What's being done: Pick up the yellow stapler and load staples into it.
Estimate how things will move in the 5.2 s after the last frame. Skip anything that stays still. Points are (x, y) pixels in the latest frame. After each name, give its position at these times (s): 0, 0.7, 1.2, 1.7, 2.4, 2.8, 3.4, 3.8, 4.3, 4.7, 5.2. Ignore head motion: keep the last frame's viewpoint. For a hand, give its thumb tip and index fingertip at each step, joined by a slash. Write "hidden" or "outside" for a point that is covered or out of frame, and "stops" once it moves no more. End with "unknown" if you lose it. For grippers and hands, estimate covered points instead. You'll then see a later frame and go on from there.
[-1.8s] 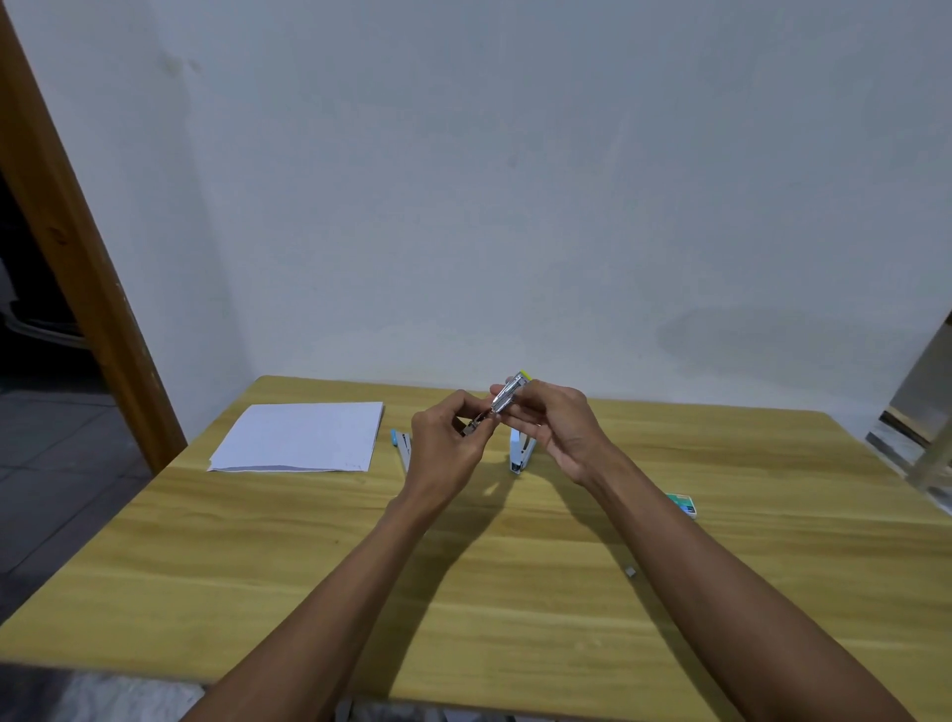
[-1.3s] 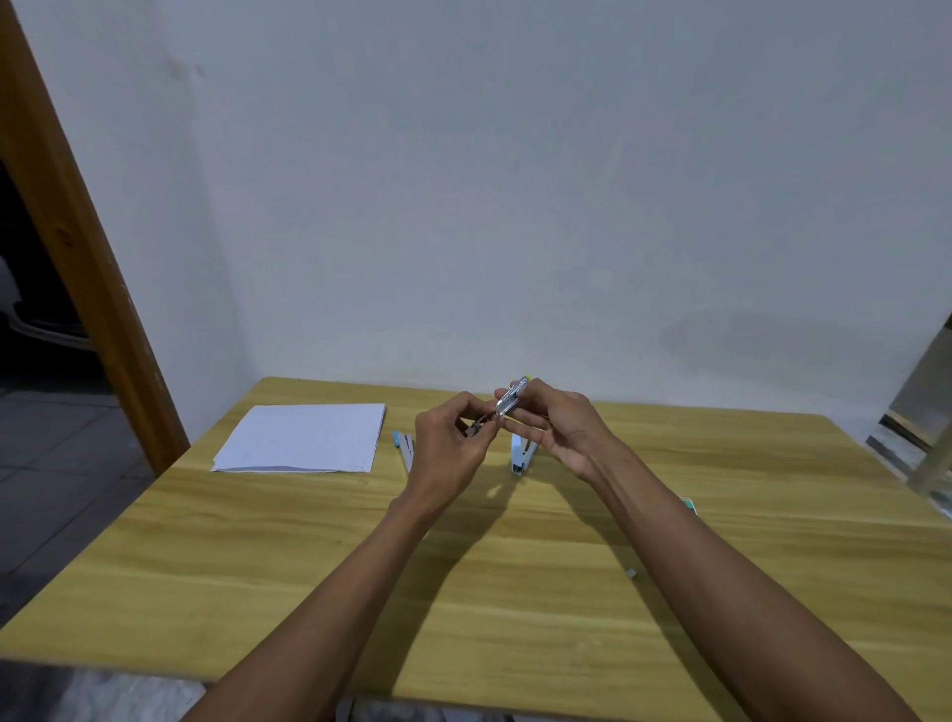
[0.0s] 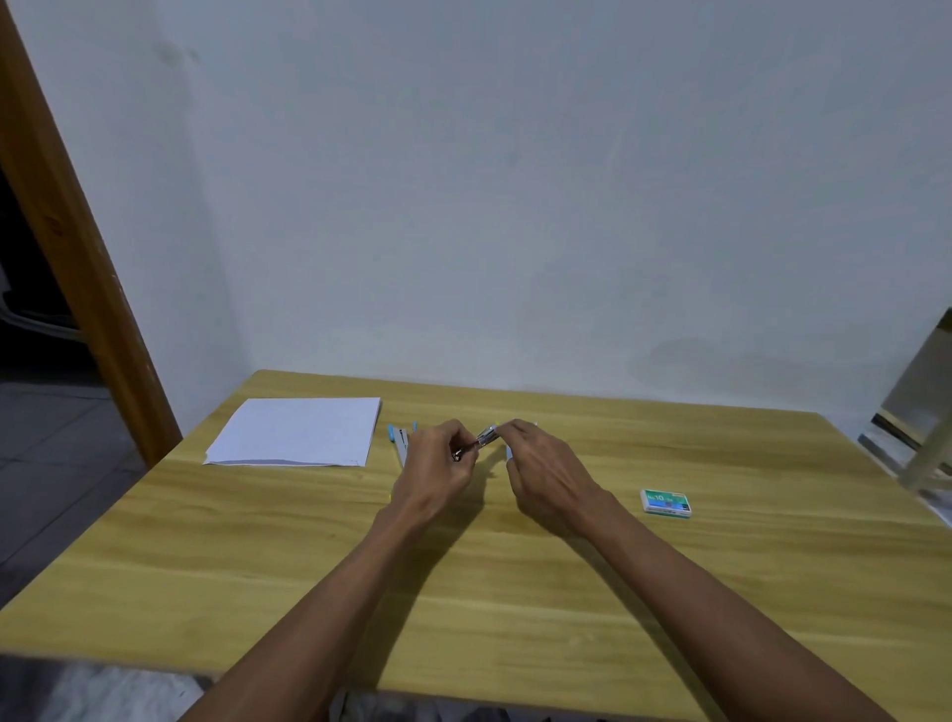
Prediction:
yellow stapler: (470, 445) (465, 465) (468, 462) (512, 393) (540, 410) (532, 405) (552, 383) (565, 395) (584, 391) (586, 385) (531, 462)
left hand: (471, 453)/(475, 455) (474, 473)/(472, 474) (478, 470)/(477, 469) (464, 419)/(483, 414) (490, 418)/(496, 414) (494, 413)/(491, 409) (487, 400)/(501, 403) (494, 404)/(512, 407) (497, 397)/(513, 407) (495, 384)/(508, 397) (475, 462)/(476, 452)
right hand: (519, 454)/(496, 433) (521, 473)/(486, 457) (514, 464)/(483, 460) (517, 407)/(495, 404) (526, 423)/(522, 415) (526, 414)/(509, 401) (535, 401)/(509, 395) (529, 413)/(506, 401) (539, 398)/(511, 397) (560, 397)/(515, 399) (563, 456)/(538, 449)

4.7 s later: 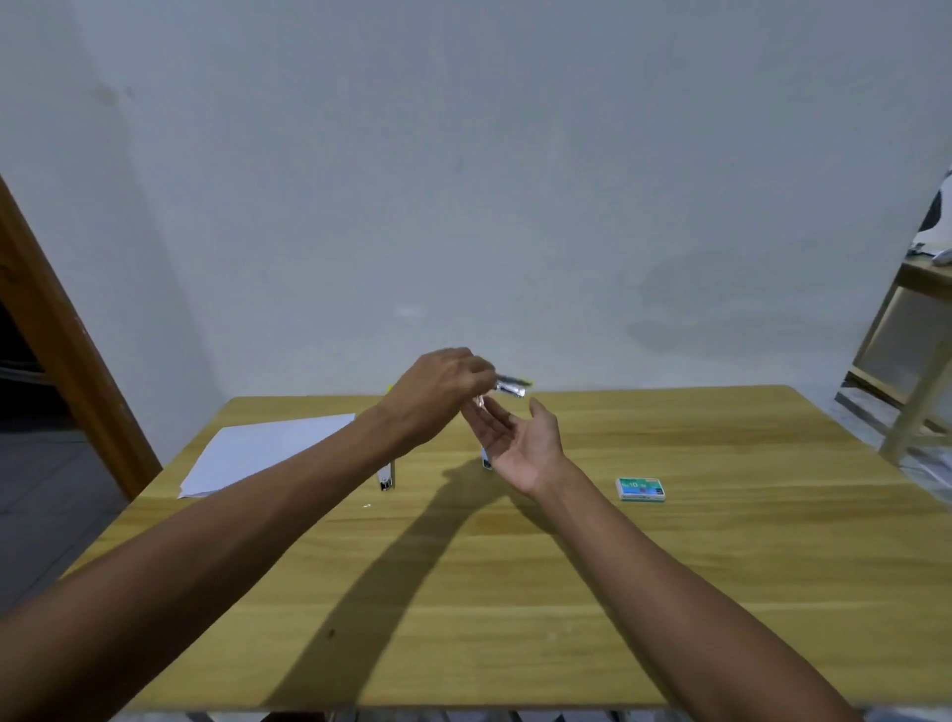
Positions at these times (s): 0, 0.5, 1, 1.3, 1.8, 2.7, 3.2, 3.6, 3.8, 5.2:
yellow stapler: (500, 384) (470, 464) (478, 556) (479, 576) (484, 531) (484, 531) (484, 531) (484, 531) (484, 531) (450, 514)
green and blue staple box: (640, 488) (640, 488) (640, 488) (640, 488) (641, 489) (617, 494) (612, 494) (625, 492) (612, 497) (629, 504)
left hand: (458, 389)/(472, 400) (448, 467)/(448, 457) (472, 514)/(483, 488) (489, 483)/(505, 448) (595, 486)/(600, 458) (599, 501)/(597, 483) (596, 502)/(594, 480) (574, 480)/(581, 456) (535, 464)/(544, 436) (472, 510)/(473, 495)
right hand: (526, 395)/(481, 401) (536, 452)/(511, 449) (589, 548)/(540, 517) (598, 523)/(580, 515) (672, 481)/(675, 464) (617, 487)/(613, 486) (618, 492)/(619, 497) (618, 477)/(610, 465) (616, 496)/(611, 494) (497, 506)/(495, 497)

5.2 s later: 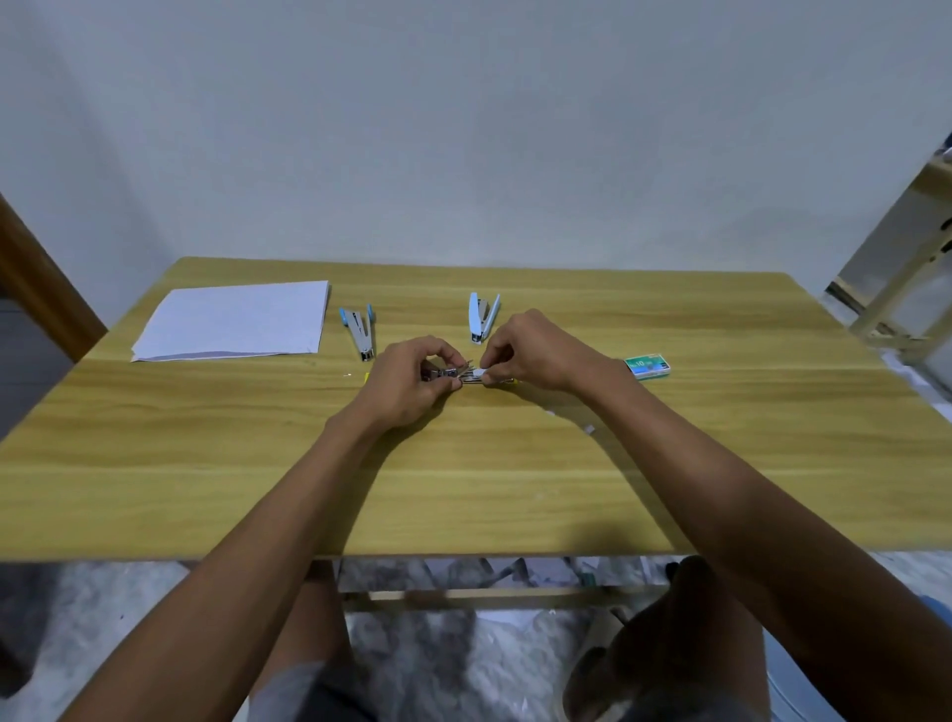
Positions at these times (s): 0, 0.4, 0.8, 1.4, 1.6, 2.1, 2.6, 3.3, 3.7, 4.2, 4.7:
yellow stapler: (454, 374) (453, 374) (455, 372) (469, 378) (476, 378) (481, 376) (486, 376) (497, 354) (538, 357) stops
green and blue staple box: (644, 366) (644, 366) (644, 366) (644, 366) (644, 366) (644, 366) (644, 366) (644, 366) (644, 366) (664, 372) (663, 372)
left hand: (461, 383)/(462, 368) (460, 384)/(463, 366) (460, 384)/(463, 368) (460, 384)/(462, 369) (461, 384)/(462, 368) (484, 361)/(478, 360) (488, 370)/(480, 363) (481, 367)/(479, 354) (541, 333)/(527, 337) (606, 378)/(595, 378) (616, 387)/(603, 375)
right hand: (486, 380)/(485, 371) (492, 381)/(490, 363) (475, 389)/(465, 372) (486, 387)/(475, 373) (499, 384)/(488, 368) (501, 380)/(499, 374) (502, 380)/(499, 373) (500, 376)/(504, 369) (592, 322)/(578, 315) (670, 373)/(673, 378) (647, 388)/(655, 371)

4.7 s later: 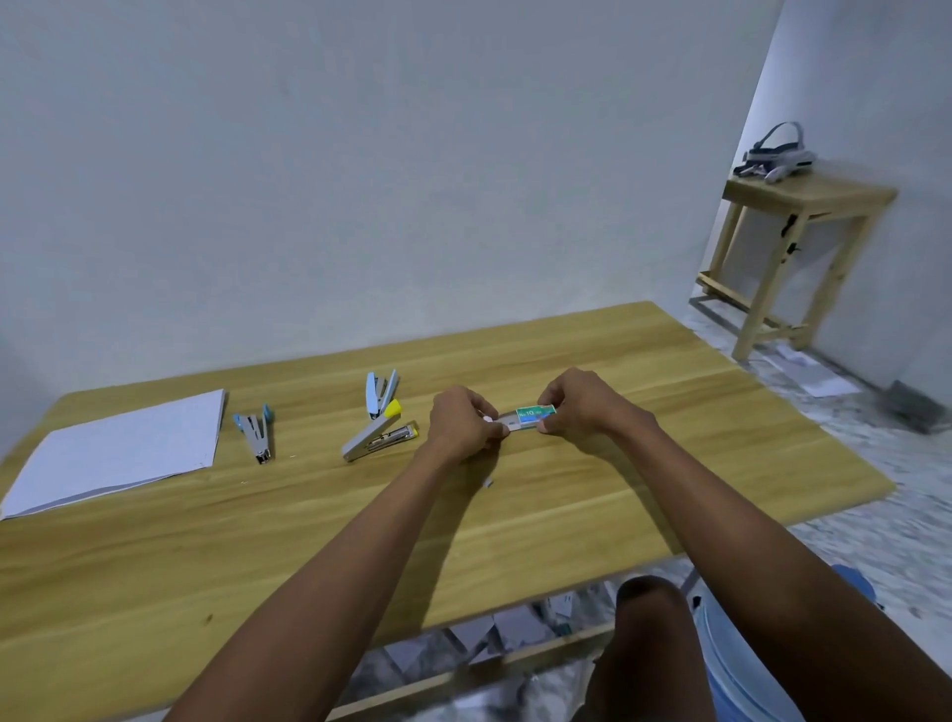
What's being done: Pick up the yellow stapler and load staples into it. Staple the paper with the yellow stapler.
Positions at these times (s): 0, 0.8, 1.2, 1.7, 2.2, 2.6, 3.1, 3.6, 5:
yellow stapler: (378, 433) (378, 433) (344, 438) (258, 371) (215, 383) (201, 371) (152, 473) (109, 508) (100, 488)
green and blue staple box: (530, 417) (508, 420) stops
stack of white paper: (121, 451) (121, 451) (121, 451) (121, 451) (126, 449) (144, 446) (141, 442) (126, 452) (96, 454)
left hand: (509, 436)/(496, 426) (415, 386)/(438, 382) (339, 454)/(347, 450) (261, 363)/(264, 395) (87, 484)/(48, 508) (84, 512)/(38, 513) (74, 498)/(85, 475) (88, 505)/(78, 483) (67, 490)/(54, 472)
right hand: (539, 430)/(544, 412) (474, 387)/(474, 391) (379, 406)/(399, 440) (300, 345)/(294, 362) (283, 309)/(229, 364) (247, 316)/(244, 364) (150, 469)/(210, 478) (106, 469)/(133, 506) (78, 445)/(122, 488)

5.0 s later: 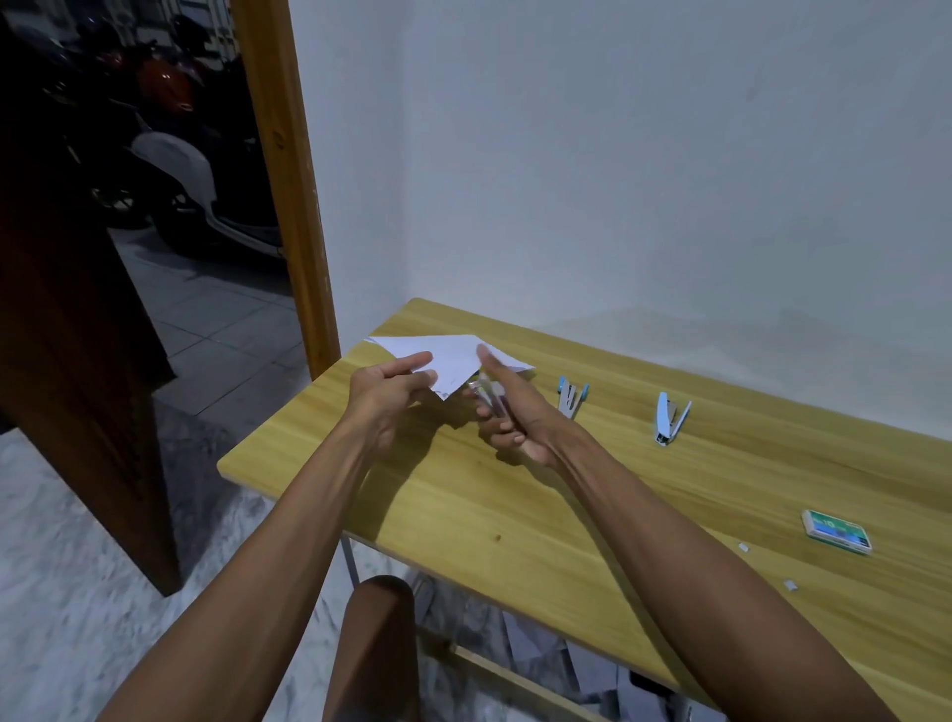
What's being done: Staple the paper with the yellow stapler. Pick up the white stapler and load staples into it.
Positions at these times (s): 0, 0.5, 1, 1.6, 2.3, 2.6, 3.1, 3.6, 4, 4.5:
yellow stapler: (489, 397) (492, 371) (506, 373) (531, 391) stops
white and pale blue stapler: (669, 420) (669, 420) (669, 420) (661, 422) (613, 398) (624, 404) (634, 404) (636, 390) (658, 406) (652, 406)
stack of white paper: (449, 359) (434, 353) (428, 357) stops
left hand: (438, 379)/(432, 360) (430, 381)/(417, 362) (429, 391)/(430, 399) (505, 372)/(508, 373) (603, 373)/(600, 369) (620, 412)/(626, 391) (628, 404)/(636, 393) (597, 374)/(605, 367) (656, 400)/(632, 431) (659, 396)/(640, 428)
right hand: (469, 352)/(471, 397) (468, 380)/(483, 391) (514, 391)/(512, 389) (654, 398)/(681, 389) (621, 408)/(643, 377) (652, 382)/(631, 395) (662, 397)/(641, 409) (696, 400)/(667, 407) (677, 397)/(644, 398) (668, 396)/(639, 400)

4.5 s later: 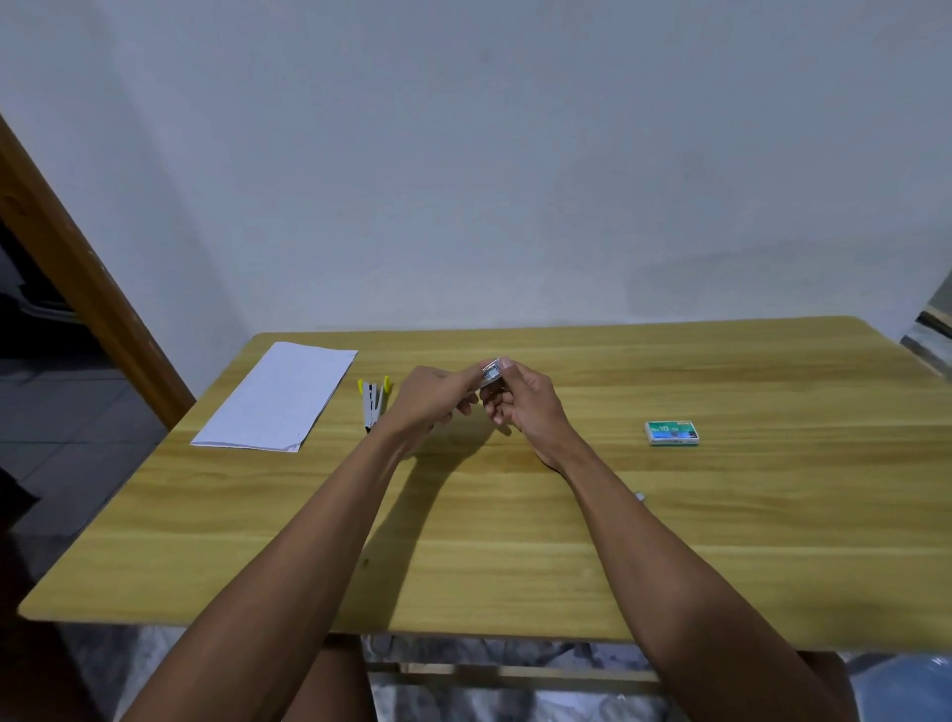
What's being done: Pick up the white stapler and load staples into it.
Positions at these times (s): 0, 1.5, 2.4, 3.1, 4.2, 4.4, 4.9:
white and pale blue stapler: (488, 375) (460, 349) (467, 341) (463, 347) (510, 432) stops
left hand: (488, 365)/(482, 401) (460, 348)/(460, 377) (465, 339)/(466, 370) (472, 344)/(455, 370) (649, 444)/(637, 402) (651, 439)/(645, 422) (628, 444)/(626, 430)
right hand: (502, 361)/(479, 373) (496, 370)/(470, 344) (503, 369)/(481, 330) (522, 370)/(508, 355) (705, 422)/(717, 404) (685, 424)/(699, 405) (692, 412)/(691, 404)

